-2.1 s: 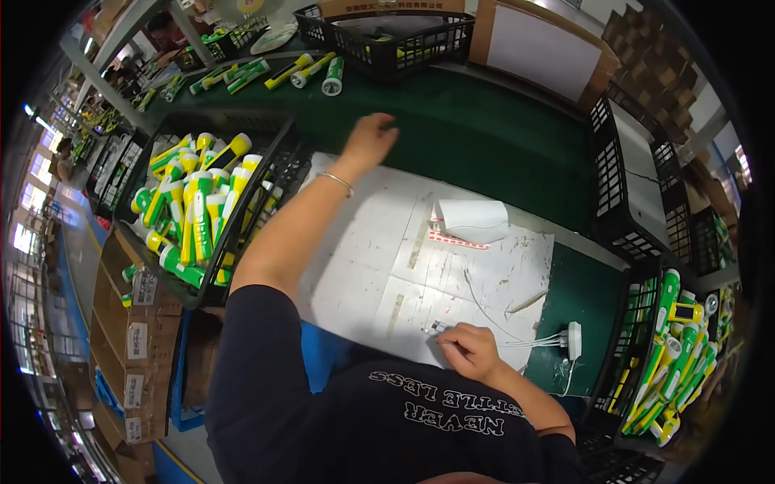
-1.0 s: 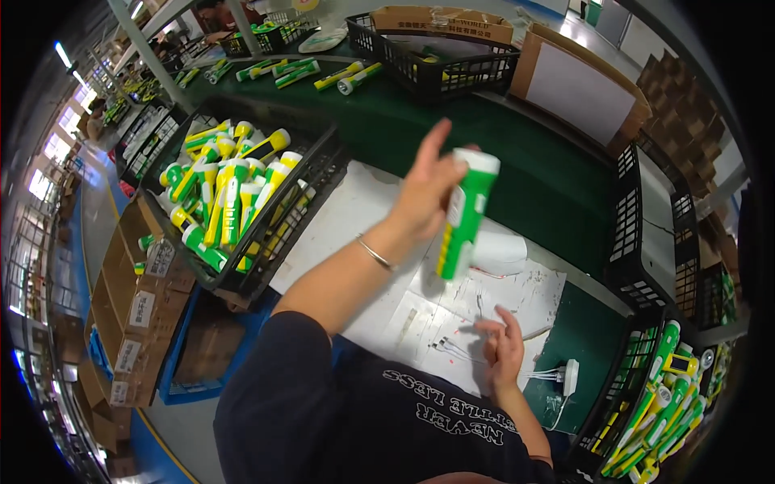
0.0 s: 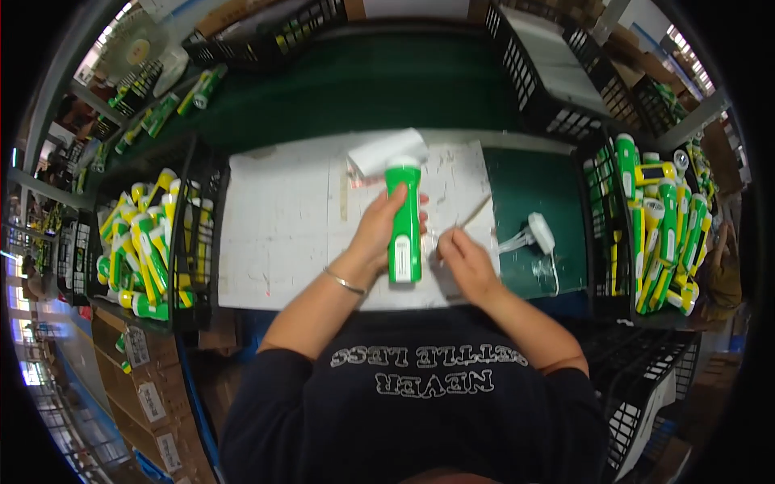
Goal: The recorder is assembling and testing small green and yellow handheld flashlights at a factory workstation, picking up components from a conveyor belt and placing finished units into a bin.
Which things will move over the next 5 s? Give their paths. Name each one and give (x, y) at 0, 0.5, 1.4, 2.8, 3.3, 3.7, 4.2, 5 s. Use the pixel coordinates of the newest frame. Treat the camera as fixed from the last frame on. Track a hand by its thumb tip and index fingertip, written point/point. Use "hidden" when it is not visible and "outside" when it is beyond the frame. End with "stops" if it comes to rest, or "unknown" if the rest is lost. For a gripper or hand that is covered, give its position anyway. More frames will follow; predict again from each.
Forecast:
green and yellow flashlight: (404, 224) (392, 214) (409, 232) (398, 202) (341, 170) (311, 198) (135, 191) (171, 186)
white multi-head charging cable: (494, 249) (494, 249) (494, 249) (462, 247) (456, 246) (459, 245) (458, 251) (458, 251)
thin metal tool: (460, 230) (462, 224) (466, 213) (441, 203) (435, 215) (435, 221) (444, 217) (396, 274)
left hand: (400, 185)/(413, 190) (379, 173)/(408, 181) (383, 261)/(391, 222) (395, 247)/(384, 190) (363, 205)/(332, 169) (351, 209)/(328, 181) (157, 200)/(141, 195) (241, 106)/(219, 93)
right hand: (439, 247)/(437, 249) (414, 303)/(429, 296) (443, 250)/(435, 199) (424, 212)/(425, 214) (418, 221)/(423, 227) (422, 227)/(424, 226) (426, 221)/(425, 213) (394, 274)/(389, 267)

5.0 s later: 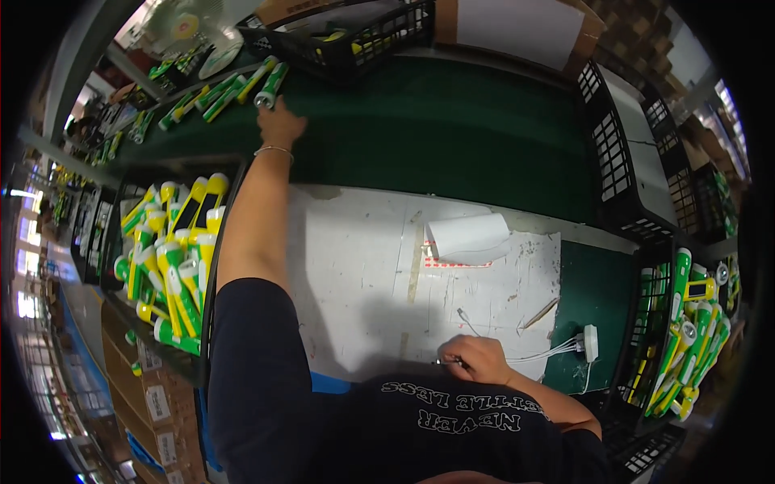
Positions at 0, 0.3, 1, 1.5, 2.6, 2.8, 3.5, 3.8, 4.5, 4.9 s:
green and yellow flashlight: (271, 85) (277, 81) (402, 171) (491, 321) (493, 343) (483, 321) (482, 342) (496, 367) (444, 322) (474, 313)
white multi-head charging cable: (509, 356) (509, 356) (509, 356) (509, 356) (509, 356) (509, 356) (509, 356) (509, 356) (494, 340) (508, 344)
thin metal tool: (453, 362) hidden hidden hidden hidden hidden (549, 292) (540, 344) (522, 316) (512, 301)
left hand: (306, 117)/(283, 95) (283, 104)/(270, 93) (359, 128)/(317, 102) (484, 281)/(498, 282) (491, 292)/(503, 289) (472, 267)/(492, 269) (490, 295)/(505, 300) (450, 357)/(472, 326) (435, 341)/(434, 303) (456, 337)/(452, 292)
right hand: (450, 361)/(448, 355) (455, 368)/(447, 358) (471, 337)/(470, 322) (469, 354)/(473, 341) (491, 369)/(500, 369) (468, 408)/(484, 405) (529, 297)/(531, 301) (506, 372)/(516, 323) (468, 313)/(476, 296) (485, 314)/(486, 312)

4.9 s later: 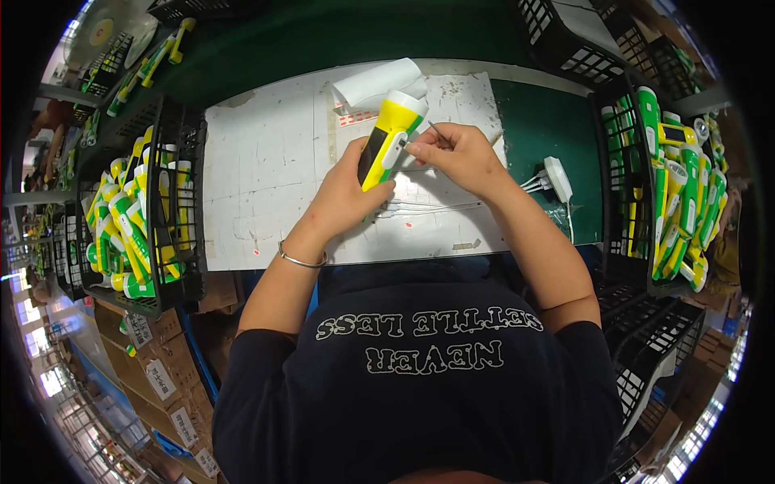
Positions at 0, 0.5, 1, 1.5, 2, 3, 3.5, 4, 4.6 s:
green and yellow flashlight: (387, 143) (398, 140) (345, 112) (348, 148) (399, 182) (121, 195) (123, 200) (120, 205) (112, 204)
green and yellow flashlight: hidden hidden hidden hidden hidden hidden hidden (124, 279) (108, 275)
white multi-head charging cable: (460, 194) (464, 193) (462, 196) (483, 200) stops
thin metal tool: (440, 134) (451, 135) (445, 143) (429, 203) (429, 205) stops
left hand: (389, 187)/(374, 144) (388, 182)/(374, 134) (354, 150)/(331, 117) (318, 153)/(396, 144) (383, 221)/(390, 155) (138, 215)/(105, 211) (144, 207)/(113, 197) (142, 208)/(95, 200) (110, 230)/(83, 238)
right hand: (412, 152)/(416, 154) (421, 152)/(426, 154) (414, 164)/(422, 165) (414, 204)/(421, 190) (414, 214)/(417, 206) (420, 208)/(422, 205) (423, 205)/(423, 203) stops

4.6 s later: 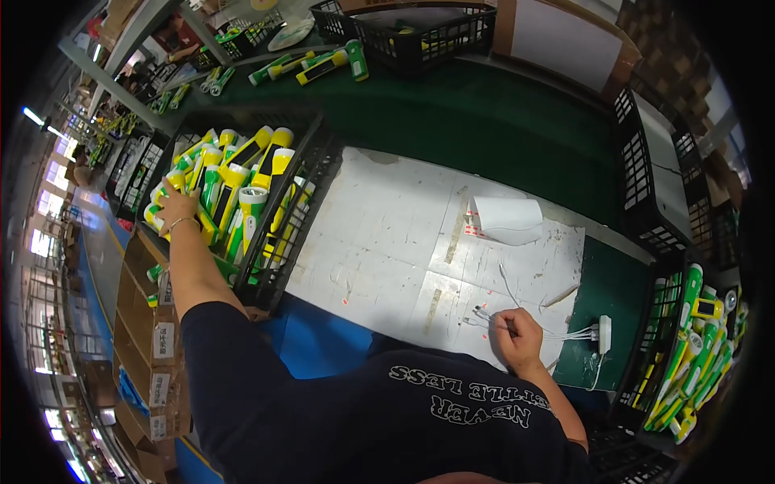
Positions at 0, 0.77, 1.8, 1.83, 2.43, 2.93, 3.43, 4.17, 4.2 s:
green and yellow flashlight: (356, 59) (356, 59) (366, 59) (371, 59) (363, 62) (384, 120) (489, 271) (498, 293) (498, 294)
thin metal tool: (503, 327) (503, 326) hidden hidden (482, 325) hidden hidden (520, 312) (520, 314)
left hand: (192, 189)/(162, 177) (226, 195)/(216, 166) (374, 89)/(365, 72) (382, 89)/(372, 73) (380, 87)/(374, 78) (392, 137)/(385, 122) (496, 237)/(511, 242) (503, 258)/(512, 274) (503, 259)/(513, 274)
right hand: (499, 321)/(501, 319) (500, 323)/(500, 322) (492, 341)/(495, 337) (493, 341)/(496, 336) (495, 338)/(498, 332) (500, 325)/(502, 323) (508, 323)/(508, 323) (526, 328)/(518, 328) (525, 329)/(518, 328)

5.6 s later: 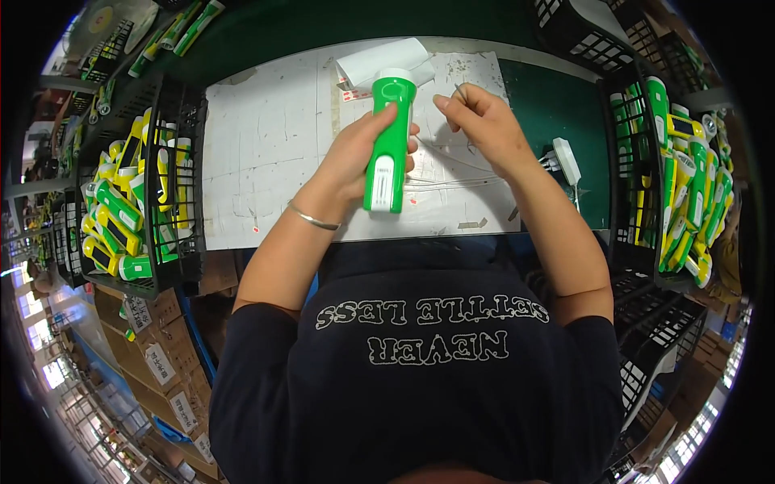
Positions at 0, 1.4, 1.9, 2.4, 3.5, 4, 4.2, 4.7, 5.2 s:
green and yellow flashlight: (389, 143) (398, 119) (295, 93) (133, 178) (149, 139) (149, 139) (149, 139) hidden hidden
green and yellow flashlight: (199, 27) (199, 27) (199, 27) (199, 27) (287, 22) (398, 121) (403, 128) (413, 134) (404, 135)
white multi-head charging cable: (460, 179) (466, 173) (465, 168) (465, 169) (514, 172) stops
thin metal tool: (461, 93) (445, 114) (452, 135) (431, 147) (430, 173) (452, 156) (458, 163) (446, 155) (434, 147)
left hand: (394, 111)/(407, 117) (394, 163)/(378, 108) (310, 125)/(261, 93) (139, 181)/(115, 180) (295, 17)/(295, 12) (390, 88)/(415, 104) (395, 95)/(421, 113) (390, 96)/(417, 103) (413, 108)/(416, 108)
right hand: (435, 108)/(453, 118) (425, 128)/(430, 134) (434, 145)/(443, 149) (415, 157)/(420, 144) (417, 174)/(417, 168) (452, 173)/(452, 166) (456, 168)/(457, 160) (426, 185)/(439, 183) (416, 157)/(453, 165)

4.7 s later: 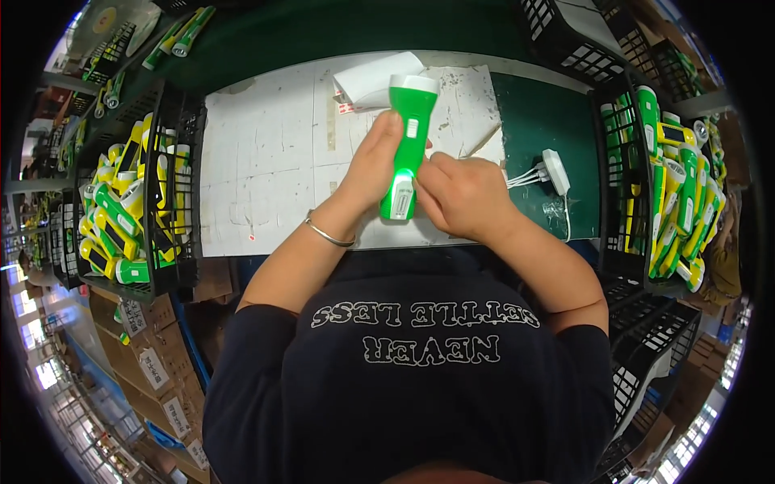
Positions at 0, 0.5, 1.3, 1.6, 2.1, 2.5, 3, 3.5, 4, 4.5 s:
green and yellow flashlight: (407, 148) (398, 149) (386, 163) (369, 162) (365, 142) (386, 129) (386, 130) (336, 124) (329, 151) (354, 156)
white multi-head charging cable: (511, 183) (511, 183) (511, 183) (449, 192) (455, 185) (458, 187) (457, 187) (457, 190) (445, 191) (445, 191)
thin metal tool: (438, 169) (427, 161) hidden hidden (422, 131) (427, 129) (431, 127) (428, 139) (449, 155) (443, 164)
left hand: (385, 111)/(412, 118) (407, 123)/(410, 122) (330, 194)/(336, 161) (383, 188)/(375, 147) (377, 165)/(356, 125) (395, 166)/(372, 121) (391, 163)/(370, 114) (329, 116)/(356, 109) (296, 125)/(384, 144) (323, 148)/(381, 125)
right hand: (419, 198)/(431, 196) (409, 171)/(446, 178) (448, 187)/(439, 125) (408, 147)/(413, 122) (408, 136)/(412, 134) (412, 142)/(414, 148) (411, 143)/(416, 148) (414, 153)/(418, 158) (429, 155)/(432, 150) (425, 167)/(425, 163)

